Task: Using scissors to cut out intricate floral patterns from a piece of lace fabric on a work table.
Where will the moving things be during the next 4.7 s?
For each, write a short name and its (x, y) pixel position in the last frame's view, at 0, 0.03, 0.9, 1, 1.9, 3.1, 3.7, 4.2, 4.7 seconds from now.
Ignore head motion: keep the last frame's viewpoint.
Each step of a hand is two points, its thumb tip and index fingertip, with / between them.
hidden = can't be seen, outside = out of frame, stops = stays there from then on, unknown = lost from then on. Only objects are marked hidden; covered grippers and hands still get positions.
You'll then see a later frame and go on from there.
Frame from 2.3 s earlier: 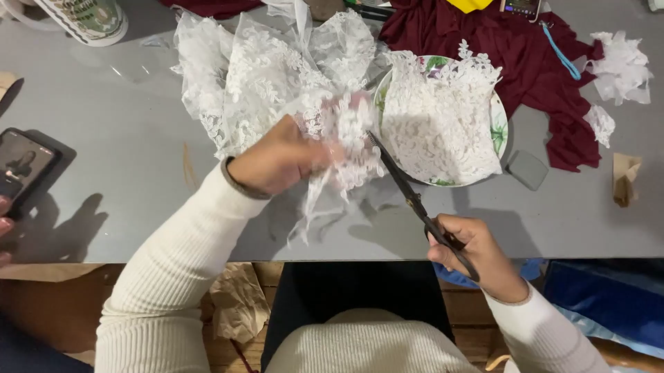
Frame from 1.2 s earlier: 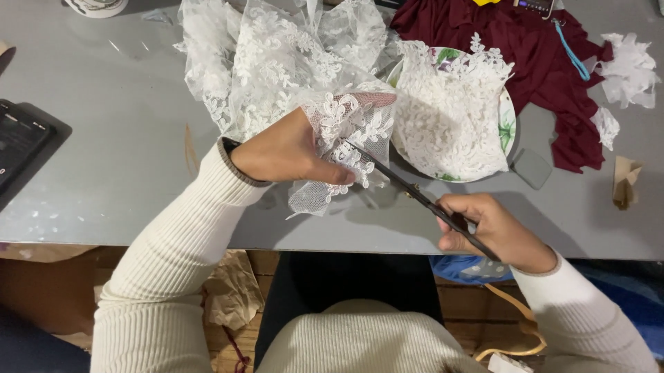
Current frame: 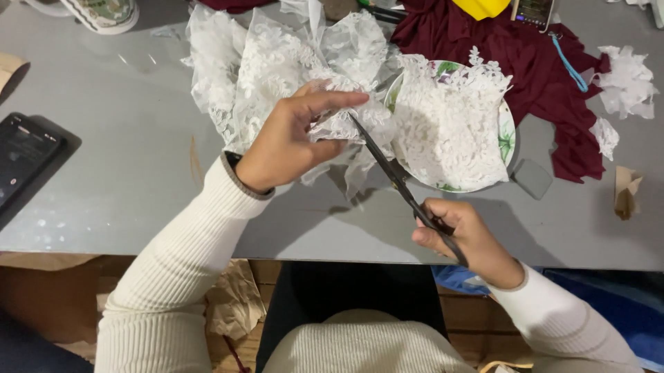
black fabric scissors: (400, 185) (400, 186) (401, 195) (401, 195) (395, 204) (409, 190) stops
left hand: (350, 146)/(364, 97) (352, 147)/(364, 97) (342, 180)/(379, 122) (344, 182)/(378, 123) (376, 156)/(368, 83) (361, 131)/(348, 71) (359, 133)/(345, 66) (360, 142)/(359, 76) (372, 145)/(363, 76)
right hand: (411, 233)/(437, 236) (413, 234)/(436, 237) (425, 242)/(442, 235) (425, 242)/(444, 235) (406, 260)/(412, 254) (389, 238)/(435, 239) (394, 235)/(438, 237) (394, 237)/(440, 235) (392, 245)/(436, 242)

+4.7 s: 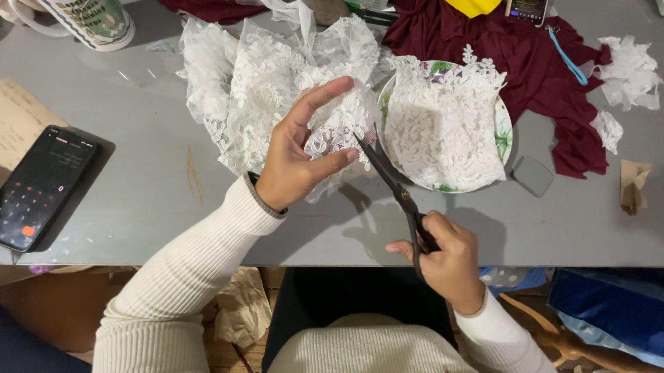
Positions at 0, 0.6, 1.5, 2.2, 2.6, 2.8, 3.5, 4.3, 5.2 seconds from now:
black fabric scissors: (404, 195) (388, 196) (386, 196) (387, 198) (393, 199) (397, 200) (454, 181) (482, 202) (468, 205)
large white floral lace tulle piece: (272, 89) (266, 93) (264, 95) (265, 96) (267, 94) (270, 96) (291, 110) (308, 148) (322, 137)
left hand: (359, 152)/(346, 85) (354, 143)/(324, 82) (353, 142)/(327, 83) (354, 144)/(328, 84) (357, 147)/(333, 85) (361, 151)/(340, 90) (317, 155)/(345, 165) (363, 171)/(405, 180) (413, 206)/(413, 147)
right hand: (387, 250)/(432, 246) (371, 247)/(403, 250) (375, 249)/(399, 251) (384, 251)/(399, 255) (386, 251)/(410, 254) (391, 252)/(416, 255) (459, 218)/(493, 206) (493, 229)/(556, 225) (475, 255)/(522, 228)

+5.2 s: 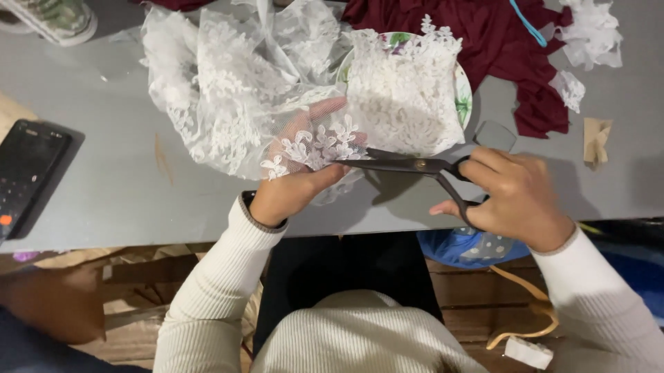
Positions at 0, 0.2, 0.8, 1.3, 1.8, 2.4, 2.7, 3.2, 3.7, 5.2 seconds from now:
black fabric scissors: (420, 165) (413, 163) (415, 165) (403, 178) (395, 173) (390, 165) (389, 166) (387, 164) (388, 162) (397, 163)
large white floral lace tulle piece: (257, 99) (259, 94) (256, 94) (259, 93) (263, 89) (259, 84) (256, 85) (257, 85) (254, 84) (248, 89)
left hand: (354, 162)/(347, 105) (356, 155)/(348, 106) (350, 154)/(344, 100) (353, 142)/(326, 93) (355, 134)/(323, 84) (348, 123)/(314, 75) (346, 128)/(313, 77) (344, 123)/(308, 74) (344, 122)/(313, 73) (342, 132)/(312, 75)
right hand: (428, 212)/(471, 183) (417, 207)/(468, 184) (421, 213)/(471, 193) (393, 227)/(433, 218) (380, 221)/(419, 217) (376, 211)/(418, 207) (376, 214)/(415, 207) (372, 216)/(416, 208) (371, 202)/(410, 200) (388, 212)/(435, 204)

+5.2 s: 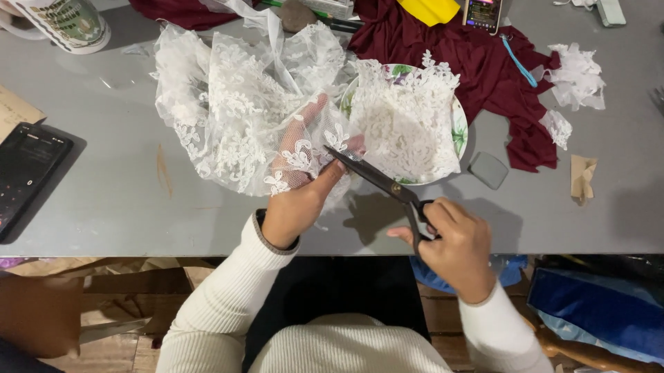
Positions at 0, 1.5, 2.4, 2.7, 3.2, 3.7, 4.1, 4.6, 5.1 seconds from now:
black fabric scissors: (396, 190) (398, 199) (399, 187) (397, 187) (390, 193) (379, 195) stops
large white floral lace tulle piece: (259, 112) (276, 117) (259, 122) (248, 122) (251, 121) stops
left hand: (347, 158)/(322, 103) (297, 145)/(356, 140) (319, 155)/(304, 137) (320, 137)/(303, 110) (316, 139)/(275, 90) (328, 153)/(322, 119) (328, 151)/(324, 131) (339, 167)/(322, 145) (334, 175)/(332, 151)
right hand: (385, 237)/(432, 231) (411, 215)/(440, 209) (415, 210)/(441, 206) (402, 224)/(433, 219) (378, 239)/(419, 239) (373, 242)/(398, 236) (369, 237)/(396, 232) (360, 233)/(388, 229) (362, 232)/(392, 226)

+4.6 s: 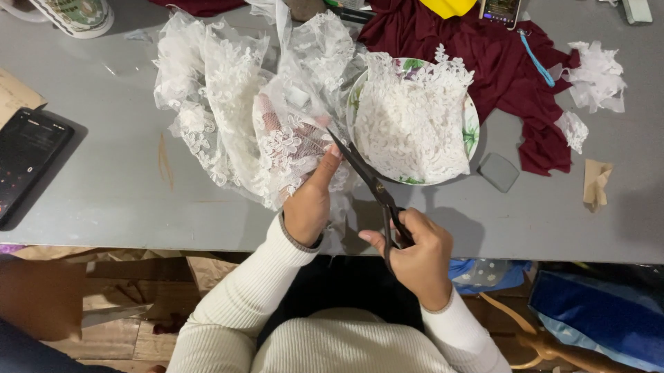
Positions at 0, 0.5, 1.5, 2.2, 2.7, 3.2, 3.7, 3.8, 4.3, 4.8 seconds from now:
black fabric scissors: (379, 190) (384, 189) (387, 191) (389, 194) (405, 198) (410, 199) (411, 197) (408, 200) (384, 200) (381, 202)
large white floral lace tulle piece: (255, 116) (259, 117) (263, 116) (265, 117) (270, 117) (274, 116) (274, 113) (270, 114) (269, 116) (265, 120)
left hand: (345, 164)/(328, 140) (340, 171)/(338, 147) (362, 140)/(335, 126) (359, 154)/(341, 142) (358, 161)/(311, 89) (361, 168)/(326, 83) (359, 166)/(355, 143) (362, 163)/(347, 108) (376, 165)/(354, 128) (351, 149)/(351, 141)
right hand: (364, 232)/(393, 229) (366, 231)/(397, 226) (386, 235)/(401, 243) (395, 238)/(406, 248) (415, 248)/(436, 246) (428, 249)/(446, 246) (430, 249)/(447, 243) (422, 249)/(439, 248) (381, 247)/(389, 258) (377, 250)/(387, 261)

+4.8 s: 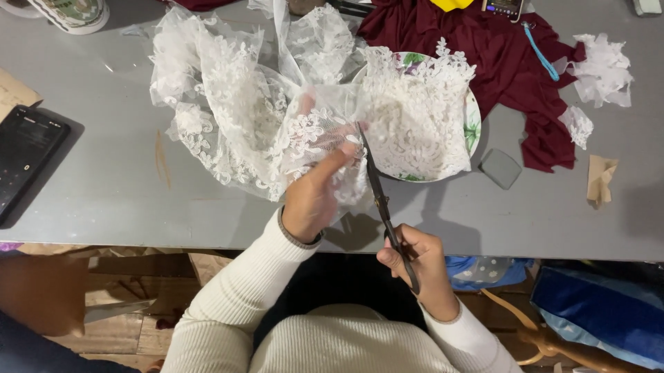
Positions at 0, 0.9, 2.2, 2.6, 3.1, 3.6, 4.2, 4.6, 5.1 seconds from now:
black fabric scissors: (381, 200) (380, 197) (389, 198) (401, 193) (409, 194) (419, 196) (417, 197) stops
large white floral lace tulle piece: (261, 117) (258, 123) (260, 118) (262, 112) (263, 110) (266, 107) (275, 103) stops
left hand: (349, 147)/(350, 137) (347, 115)/(349, 110) (351, 142)/(329, 85) (355, 151)/(347, 96) (358, 152)/(354, 84) (360, 157)/(367, 94) (365, 176)/(386, 107) (363, 173)/(385, 104) (357, 169)/(376, 96)
right hand: (376, 248)/(386, 259) (376, 238)/(379, 256) (387, 246)/(401, 258) (411, 251)/(424, 248) (428, 248)/(439, 247) (437, 248)/(460, 247) (445, 256)/(461, 245) (436, 252)/(461, 243) (435, 254)/(464, 244)

